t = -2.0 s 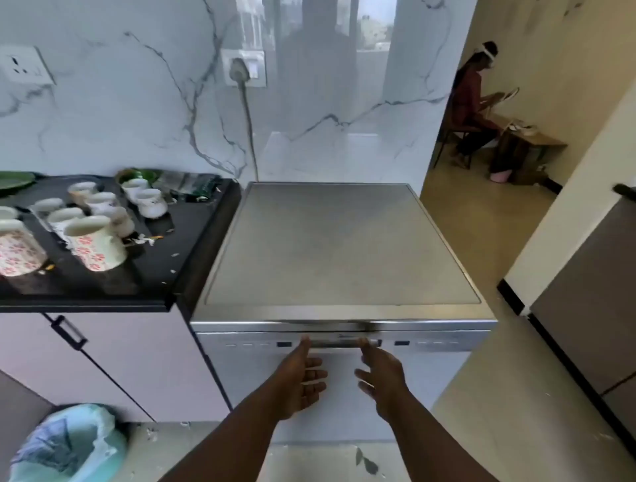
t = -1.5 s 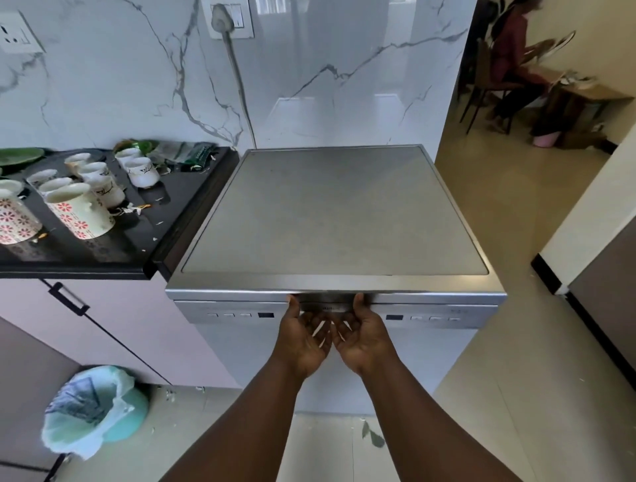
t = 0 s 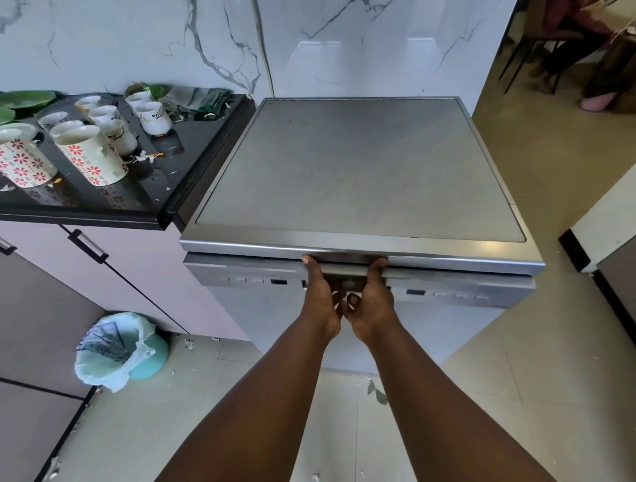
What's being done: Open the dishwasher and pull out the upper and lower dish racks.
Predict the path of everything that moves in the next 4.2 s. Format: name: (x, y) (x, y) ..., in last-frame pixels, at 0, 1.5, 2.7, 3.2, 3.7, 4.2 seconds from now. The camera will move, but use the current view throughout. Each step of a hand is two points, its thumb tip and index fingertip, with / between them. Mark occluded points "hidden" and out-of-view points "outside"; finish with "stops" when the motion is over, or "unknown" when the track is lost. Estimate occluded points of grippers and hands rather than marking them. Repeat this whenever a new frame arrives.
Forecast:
steel dishwasher door: (353, 313) (337, 471) (339, 450) (335, 463) stops
left hand: (310, 252)/(340, 268) outside outside outside (281, 417)/(278, 383) (308, 360)/(305, 329)
right hand: (375, 256)/(356, 271) outside outside outside (344, 436)/(357, 410) (377, 372)/(387, 345)

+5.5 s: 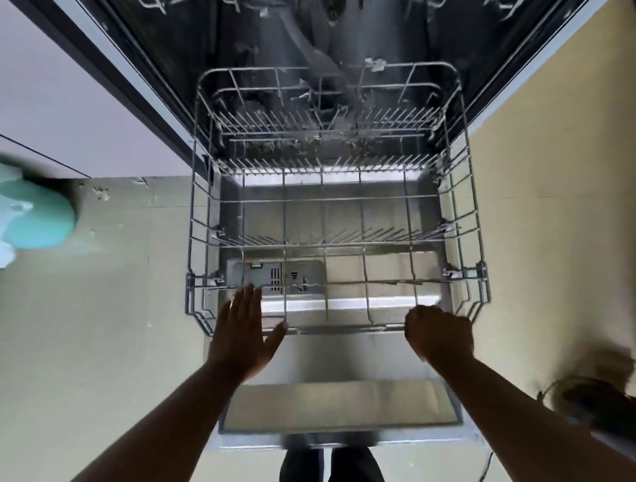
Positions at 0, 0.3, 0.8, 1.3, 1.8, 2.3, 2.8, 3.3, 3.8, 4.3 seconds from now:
lower wire dish rack: (336, 204) (337, 244) (341, 259) (336, 268) stops
upper wire dish rack: (333, 6) (333, 6) (333, 6) (333, 6) outside (336, 47) (338, 127) (348, 210) (354, 209) (358, 113)
left hand: (284, 321)/(257, 296) (281, 364)/(258, 343) (286, 387)/(257, 372) (281, 220)/(261, 139) (275, 13)/outside (226, 135)/(213, 135) (221, 323)/(211, 259) outside/(223, 462) outside unknown
right hand: (417, 320)/(418, 340) (426, 376)/(429, 399) (429, 395)/(432, 410) (395, 249)/(402, 239) outside (452, 102)/(466, 101) (480, 307)/(455, 326) outside outside unknown

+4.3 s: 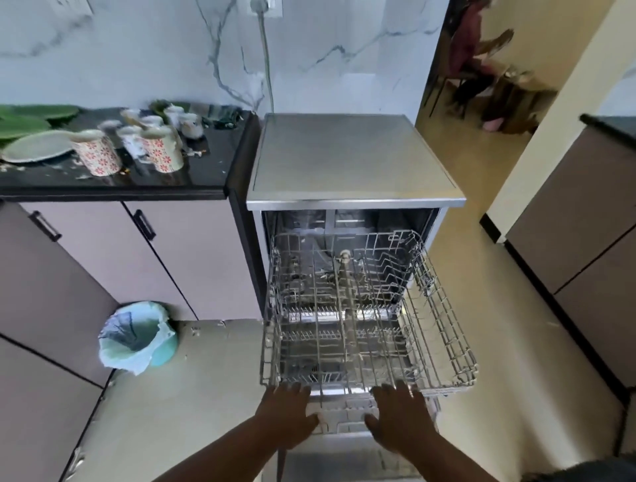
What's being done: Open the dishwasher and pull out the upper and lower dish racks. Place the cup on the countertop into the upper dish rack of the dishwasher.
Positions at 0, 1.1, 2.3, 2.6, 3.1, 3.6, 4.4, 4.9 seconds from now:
red floral mug: (97, 153) (97, 153) (111, 149) (133, 137) (243, 216) (292, 303) (289, 325) (291, 314)
red floral mug: (163, 150) (163, 150) (162, 147) (174, 142) (279, 239) (300, 352) (288, 357) (292, 354)
left hand: (319, 411)/(309, 384) (95, 246)/(92, 231) (110, 155)/(107, 141) (113, 143)/(135, 129) (218, 213)/(247, 208) (304, 298)/(303, 282) (312, 320)/(296, 310) (306, 295)/(299, 294)
right hand: (363, 407)/(371, 387) (100, 249)/(118, 223) (143, 155)/(173, 142) (145, 140)/(192, 144) (282, 225)/(267, 238) (311, 335)/(304, 340) (311, 337)/(290, 354) (305, 309)/(322, 327)

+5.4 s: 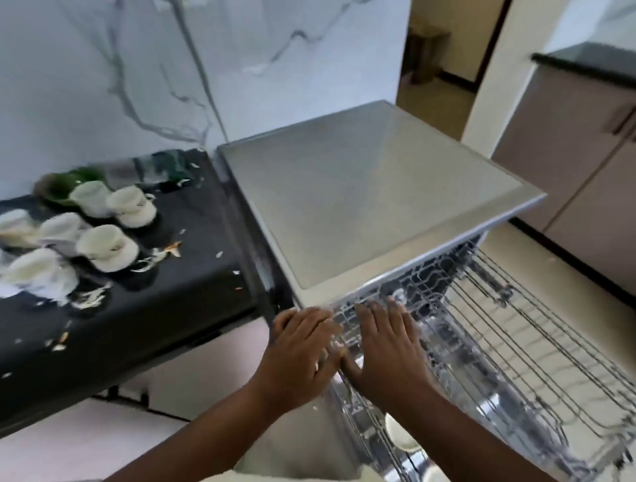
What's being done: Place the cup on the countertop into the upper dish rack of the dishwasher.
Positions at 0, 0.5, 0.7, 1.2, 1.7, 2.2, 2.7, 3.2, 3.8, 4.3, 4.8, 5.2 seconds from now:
small white patterned cup: (42, 275) (42, 275) (42, 275) (39, 271) (38, 260) (371, 293) (390, 343) (370, 350) (370, 346) (373, 335) stops
small white patterned cup: (107, 248) (107, 248) (107, 248) (112, 247) (129, 237) (438, 305) (418, 376) (375, 374) (370, 382) (377, 386) stops
left hand: (340, 352)/(341, 330) (44, 344)/(38, 304) outside (51, 283)/outside (54, 272)/(25, 248) (372, 318)/(362, 275) (394, 357)/(389, 330) (367, 359)/(367, 337) (364, 357)/(365, 335) (381, 364)/(381, 340) (326, 295)/(313, 259) (127, 296)/(102, 263)
right hand: (338, 346)/(362, 309) (83, 362)/(121, 306) (37, 343)/(79, 282) (70, 259)/(114, 232) (90, 229)/(117, 229) (456, 284)/(409, 290) (404, 376)/(427, 369) (366, 376)/(382, 351) (363, 392)/(374, 362) (397, 369)/(410, 344) (327, 298)/(340, 267) (141, 293)/(165, 251)

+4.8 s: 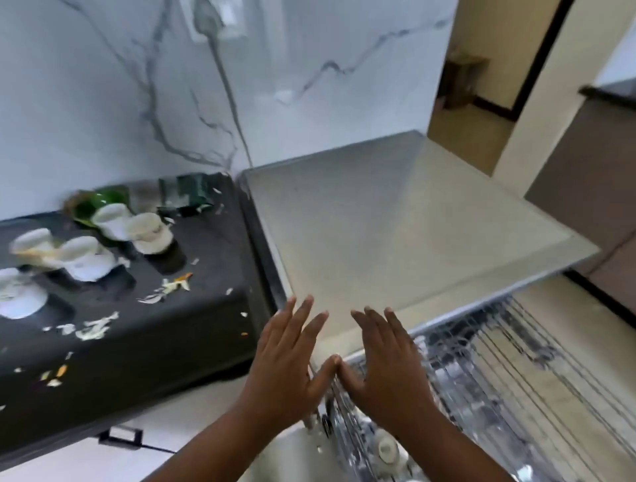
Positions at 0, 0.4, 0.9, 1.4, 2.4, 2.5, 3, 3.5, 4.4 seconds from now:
small white patterned cup: (17, 294) (17, 294) (12, 290) (26, 266) (401, 391) (377, 376) (360, 372) (346, 369) hidden
left hand: (336, 358)/(325, 312) (123, 340)/(104, 299) (20, 294)/outside (13, 270)/outside (388, 349)/(388, 305) (390, 350)/(392, 301) (388, 350)/(393, 297) (389, 349)/(394, 297) (181, 326)/(195, 281)
right hand: (337, 361)/(355, 322) (138, 338)/(169, 289) (3, 325)/(17, 271) (1, 275)/(69, 254) (405, 374)/(406, 379) (378, 359)/(395, 360) (362, 362)/(378, 342) (340, 382)/(355, 351) (235, 283)/(253, 266)

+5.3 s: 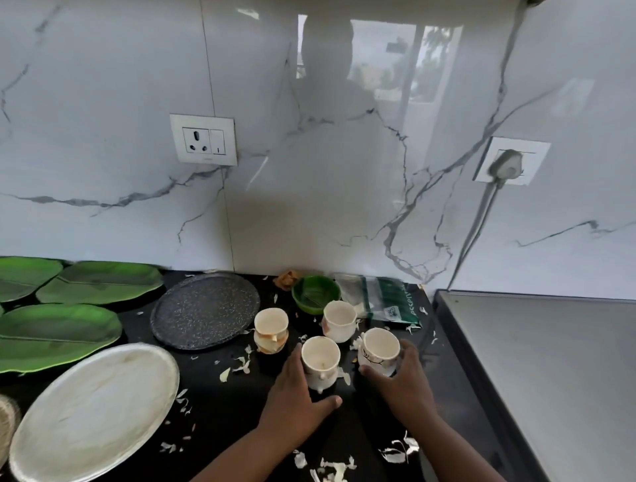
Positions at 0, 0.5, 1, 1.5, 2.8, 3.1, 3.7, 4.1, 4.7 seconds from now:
small white patterned cup: (320, 362) (343, 382) outside outside outside outside outside outside outside
small white patterned cup: (380, 352) (430, 377) outside outside outside outside outside outside outside
left hand: (341, 393)/(298, 336) (364, 413)/(336, 363) outside outside outside outside outside outside outside
right hand: (361, 368)/(392, 341) (429, 374)/(432, 363) outside outside outside outside outside outside outside

